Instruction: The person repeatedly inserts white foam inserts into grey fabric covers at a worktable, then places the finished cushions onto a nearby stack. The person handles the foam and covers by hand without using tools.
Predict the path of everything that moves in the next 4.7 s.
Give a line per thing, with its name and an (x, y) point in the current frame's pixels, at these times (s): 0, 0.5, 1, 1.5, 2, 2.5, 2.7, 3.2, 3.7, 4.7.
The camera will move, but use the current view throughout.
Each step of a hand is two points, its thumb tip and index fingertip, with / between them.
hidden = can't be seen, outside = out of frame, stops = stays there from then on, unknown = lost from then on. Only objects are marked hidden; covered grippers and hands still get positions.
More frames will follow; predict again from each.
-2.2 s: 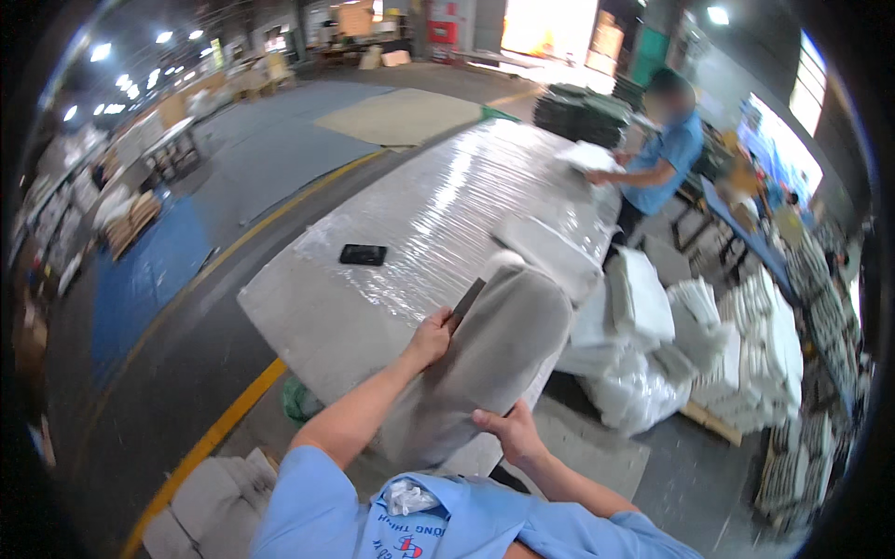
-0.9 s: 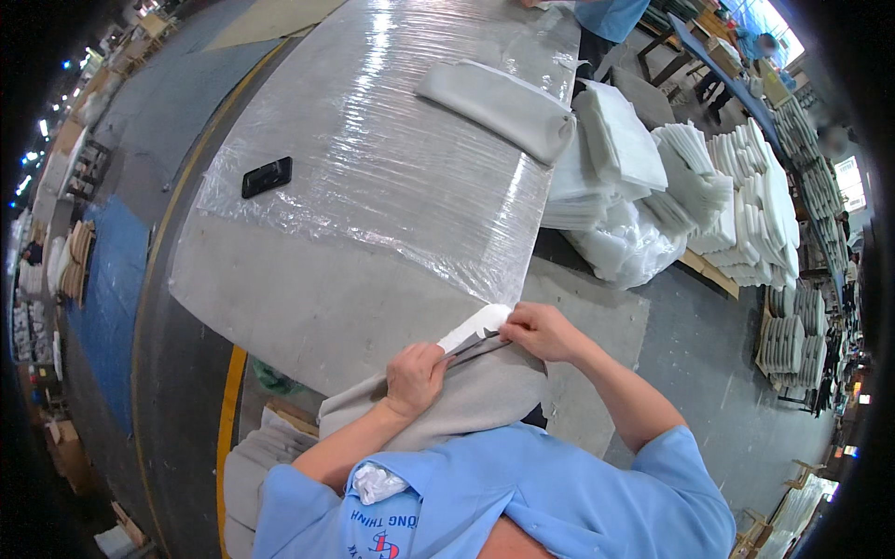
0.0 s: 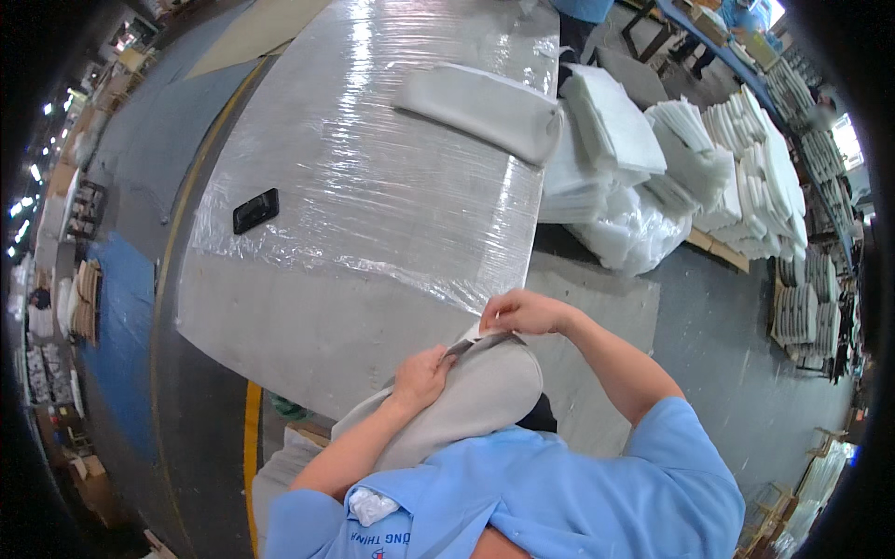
grey fabric cushion cover with white foam insert: (445, 407) (432, 395) (469, 383) (493, 396) (477, 389) (468, 379) (475, 382) (473, 374) (475, 370) (505, 386)
left hand: (453, 360)/(444, 363) (445, 339)/(451, 335) (477, 325)/(469, 327) (485, 334)/(472, 343) (484, 319)/(484, 321) (469, 315)/(467, 321) (481, 312)/(475, 321) (494, 305)/(484, 313) (499, 303)/(485, 312) (511, 329)/(507, 326)
right hand: (489, 323)/(482, 325) (511, 347)/(501, 349) (541, 322)/(522, 318) (533, 332)/(503, 337) (515, 338)/(506, 338) (516, 333)/(518, 328) (507, 336)/(512, 330) (503, 346)/(504, 343) (485, 372)/(484, 365) (547, 331)/(541, 332)

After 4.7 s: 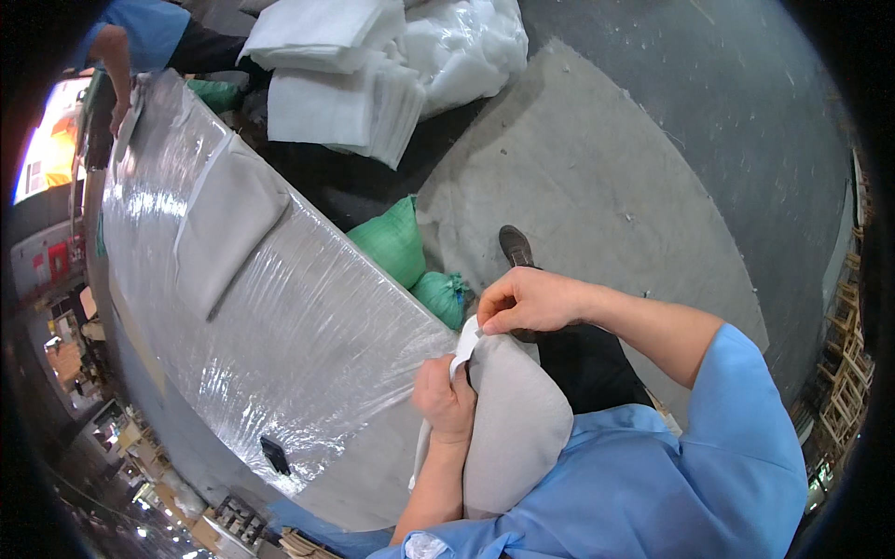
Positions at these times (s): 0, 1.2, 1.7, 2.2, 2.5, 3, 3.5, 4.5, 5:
grey fabric cushion cover with white foam insert: (509, 426) (496, 419) (498, 417) (479, 417) (493, 413) (490, 414) (516, 430) (472, 462) (397, 436)
left hand: (461, 358)/(457, 360) (464, 321)/(456, 320) (476, 323)/(501, 315) (455, 318)/(483, 308) (471, 318)/(479, 291) (449, 335)/(460, 298) (500, 370)/(499, 352) (404, 499)/(414, 476) (365, 443)/(373, 409)
right hand: (487, 331)/(488, 328) (473, 316)/(474, 329) (470, 319)/(468, 328) (475, 311)/(466, 323) (521, 306)/(496, 296) (516, 276)/(484, 277) (505, 320)/(495, 346) (548, 469)/(488, 486) (484, 491)/(434, 458)

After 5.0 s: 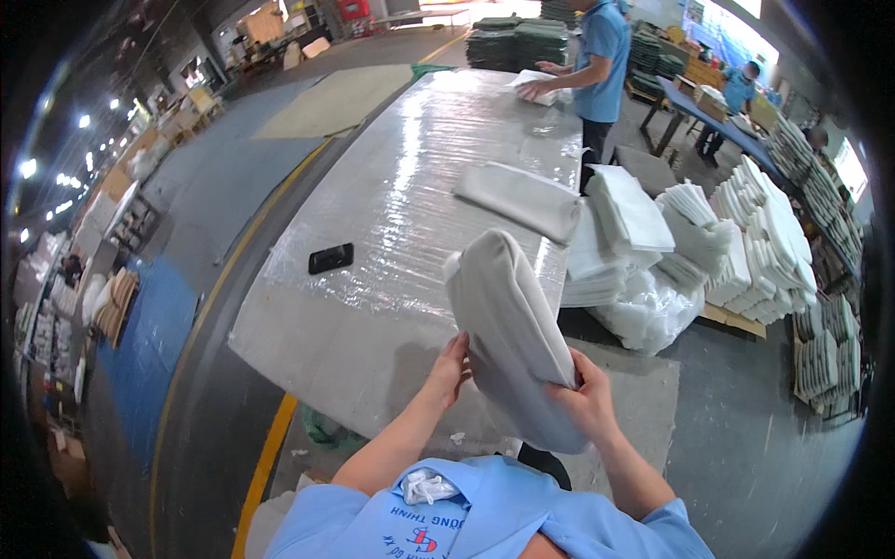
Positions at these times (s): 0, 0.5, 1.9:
grey fabric cushion cover with white foam insert: (513, 338) (465, 381) (499, 400)
left hand: (458, 328)/(468, 330) (482, 341)/(489, 356) (550, 395)/(548, 383)
right hand: (547, 387)/(555, 348) (546, 379)/(548, 370) (544, 406)/(536, 408)

